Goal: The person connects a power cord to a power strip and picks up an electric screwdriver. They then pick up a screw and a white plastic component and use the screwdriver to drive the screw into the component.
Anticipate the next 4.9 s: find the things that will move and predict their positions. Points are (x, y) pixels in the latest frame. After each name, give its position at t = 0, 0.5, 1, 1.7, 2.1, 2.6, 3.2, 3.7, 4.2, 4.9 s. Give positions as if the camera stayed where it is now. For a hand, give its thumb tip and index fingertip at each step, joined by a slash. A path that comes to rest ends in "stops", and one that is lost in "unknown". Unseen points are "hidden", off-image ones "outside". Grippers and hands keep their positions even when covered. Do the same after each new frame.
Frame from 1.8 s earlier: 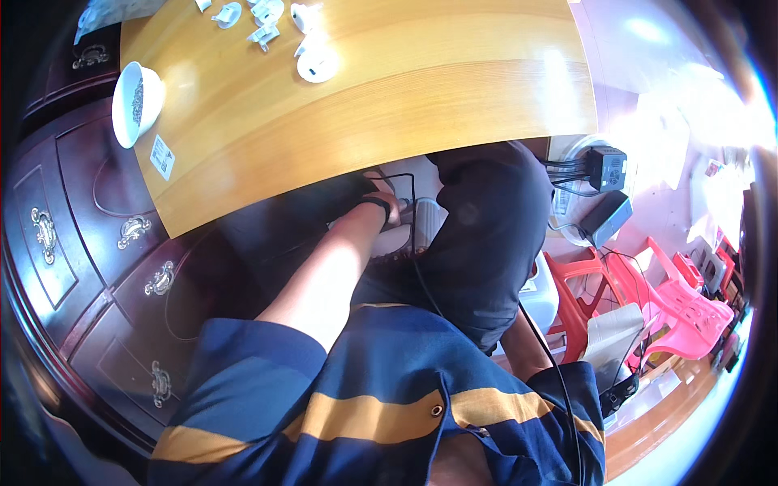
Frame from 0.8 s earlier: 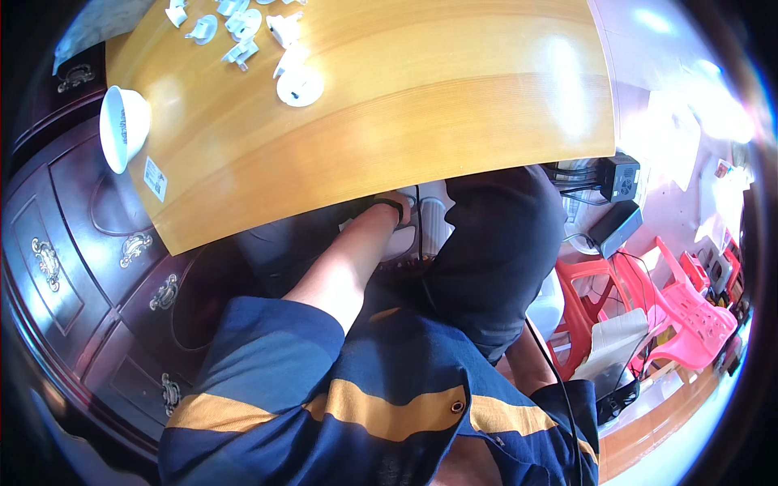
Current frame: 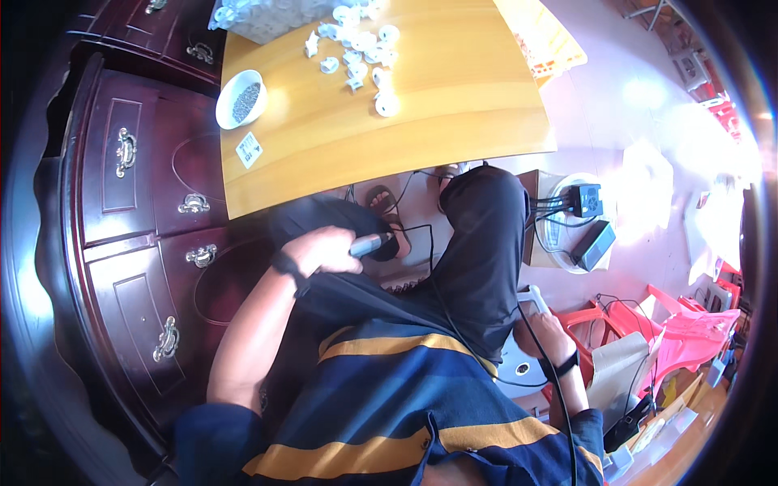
silver electric screwdriver: (367, 244) (340, 270) (337, 279) (346, 281) (358, 274) (365, 276) (364, 276) (360, 278) (363, 277) (354, 265)
left hand: (358, 269)/(346, 254) (337, 317)/(340, 277) (339, 328)/(337, 292) (348, 328)/(352, 283) (362, 303)/(359, 289) (367, 304)/(369, 293) (372, 310)/(364, 277) (364, 310)/(367, 284) (364, 309)/(376, 281) (365, 296)/(366, 272)
right hand: (524, 332)/(527, 331) (446, 232)/(429, 221) (412, 217)/(389, 205) (406, 207)/(394, 209) (401, 213)/(392, 218) (405, 219)/(401, 224) (404, 219)/(401, 224) (400, 209)/(391, 216) (394, 199)/(383, 205) (374, 178)/(361, 190)

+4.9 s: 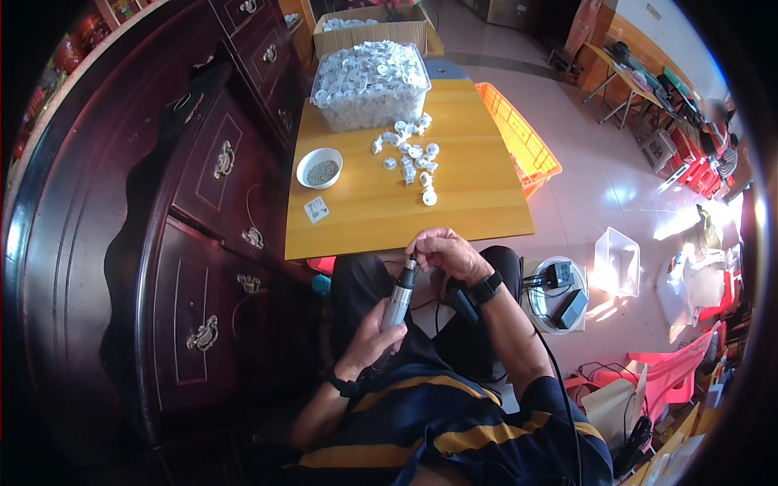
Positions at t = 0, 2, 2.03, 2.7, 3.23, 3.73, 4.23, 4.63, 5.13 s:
silver electric screwdriver: (397, 304) (411, 256) (411, 256) (411, 257) (409, 258) (411, 258) (413, 259) (388, 287) (367, 289)
white round plastic component: (429, 198) (432, 209) (432, 210) (430, 211) (430, 213) (429, 214) (431, 216) (456, 192) (461, 190)
left hand: (405, 326)/(404, 311) (421, 275)/(414, 262) stops
right hand: (421, 241)/(410, 250) (427, 215)/(426, 204) (427, 215)/(426, 204) (427, 216)/(426, 204) (426, 216)/(425, 205) (425, 217)/(425, 207) (427, 217)/(425, 207) (453, 196)/(450, 184) (447, 157)/(448, 145)

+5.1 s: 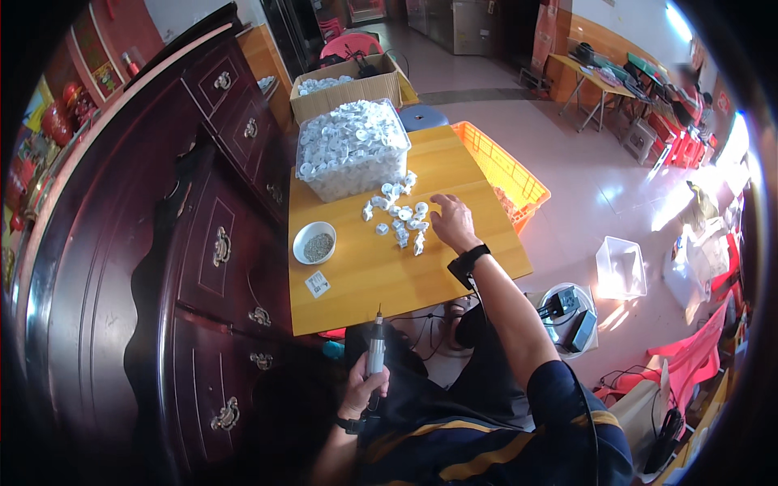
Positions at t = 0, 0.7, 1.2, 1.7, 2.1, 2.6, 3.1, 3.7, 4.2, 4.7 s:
silver electric screwdriver: (376, 354) (375, 358) (371, 357) (368, 354) (373, 355) (385, 359) (391, 365) (381, 346) (387, 344) (392, 328)
white round plastic component: (419, 243) (419, 243) (419, 243) (419, 243) (419, 243) (419, 243) (419, 243) (419, 241) (420, 251) (410, 273)
small metal screw: hidden hidden hidden hidden (392, 292) (397, 309) (406, 315) (387, 288) (393, 291) (399, 282)
left hand: (386, 375)/(384, 353) (384, 380)/(383, 354) (379, 378)/(381, 352) (377, 375)/(377, 349) (382, 376)/(382, 349) (393, 380)/(391, 361) (392, 384)/(399, 367) (394, 365)/(390, 350) (397, 362)/(393, 346) (404, 344)/(400, 333)
right hand: (435, 212)/(434, 199) (317, 243)/(318, 243) (317, 249)/(319, 246) (341, 239)/(342, 244) (392, 289)/(392, 290) (400, 303)/(397, 299) (412, 311)/(403, 305) (413, 250)/(424, 238) (413, 251)/(412, 243) (409, 271)/(404, 267)

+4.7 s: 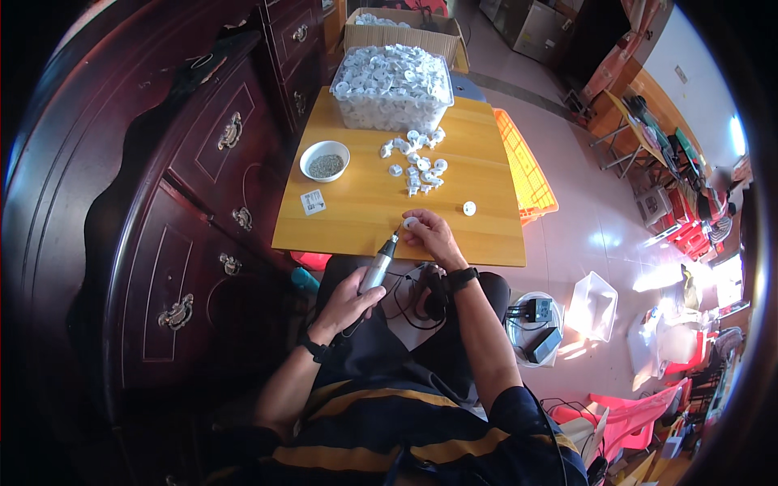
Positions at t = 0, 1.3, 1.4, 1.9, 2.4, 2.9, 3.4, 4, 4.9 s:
silver electric screwdriver: (377, 270) (381, 268) (381, 267) (379, 269) (379, 269) (367, 288) (350, 294) (339, 299) (339, 302)
white round plastic component: (411, 224) (409, 223) (408, 223) (408, 224) (407, 224) (423, 210) (462, 206) stops
orange plastic basket: (528, 166) (528, 166) (528, 166) (528, 166) (528, 166) (528, 166) (528, 166) (520, 171) (525, 183)
left hand: (384, 290)/(383, 278) (389, 285)/(386, 274) (389, 286)/(387, 273) (383, 287)/(384, 281) (383, 285)/(385, 277) (368, 306)/(373, 297) (354, 315)/(356, 301) (342, 319)/(344, 298) (343, 327)/(345, 306)
right hand: (410, 221)/(405, 216) (406, 226)/(405, 217) (406, 226)/(405, 216) (404, 230)/(403, 220) (404, 229)/(402, 219) (421, 213)/(421, 206) (465, 195)/(466, 186) (527, 226)/(533, 212) (492, 243)/(495, 245)

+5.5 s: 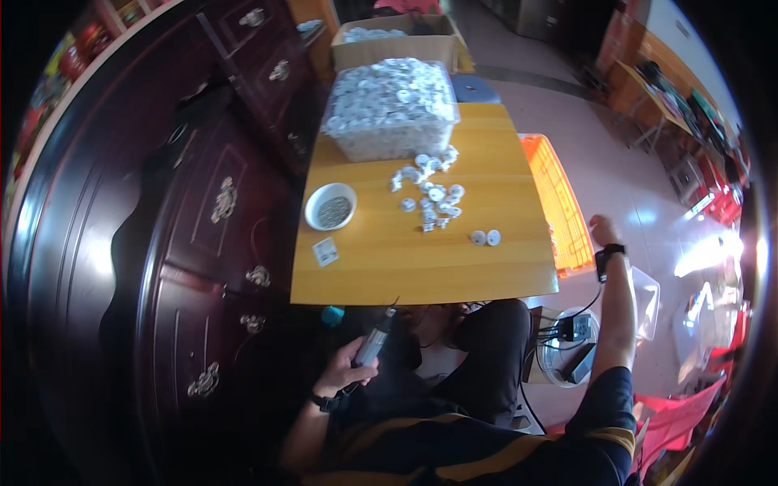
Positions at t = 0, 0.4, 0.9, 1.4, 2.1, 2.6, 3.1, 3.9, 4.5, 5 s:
silver electric screwdriver: (371, 345) (381, 342) (401, 333) (399, 335) (393, 345) (349, 375) stops
left hand: (378, 369)/(378, 343) (386, 368)/(390, 337) (409, 364)/(410, 333) (411, 359)/(404, 344) (403, 374)/(398, 352) (370, 399)/(343, 371) outside unknown
right hand: (597, 229)/(591, 226) (419, 166)/(423, 165) (364, 188)/(366, 182) (369, 172)/(369, 168) (360, 162)/(360, 158) (359, 360)/(336, 345) (337, 360)/(315, 356) (343, 365)/(320, 360) (346, 360)/(327, 354) (343, 376)/(326, 367)

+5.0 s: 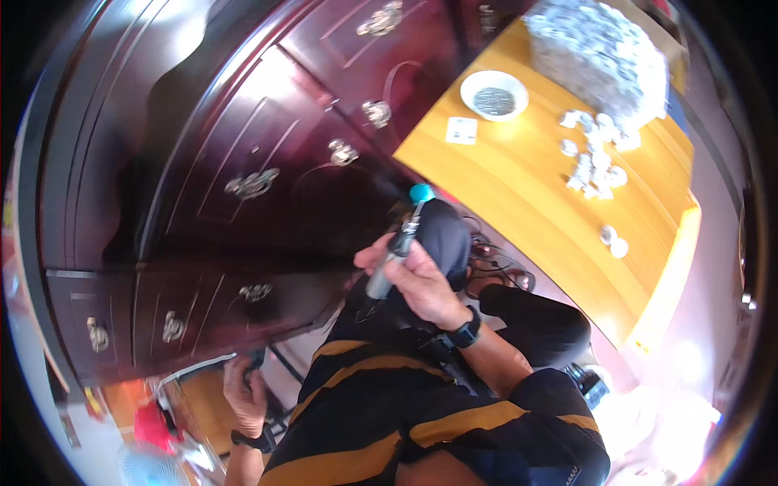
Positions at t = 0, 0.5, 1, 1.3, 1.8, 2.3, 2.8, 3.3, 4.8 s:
silver electric screwdriver: (389, 264) (426, 238) (432, 273) (426, 271) (414, 259) (430, 248) (447, 248) (446, 241) (447, 242)
small metal screw: hidden hidden hidden hidden hidden (515, 184) (495, 205) (491, 200) (499, 202)
left hand: (253, 375)/(245, 359) (427, 268)/(430, 236) (429, 297)/(441, 270) (416, 303)/(436, 259) (412, 293)/(429, 251) (426, 282)/(434, 250) (444, 279)/(453, 246) (442, 268)/(452, 240) (437, 262)/(453, 252)
right hand: (389, 265)/(377, 244) (411, 252)/(415, 232) (505, 87)/(506, 89) (492, 103)/(497, 104) (495, 86)/(502, 87) (528, 176)/(523, 177) (504, 192)/(501, 189) (502, 194)/(499, 191) (506, 196)/(507, 190)

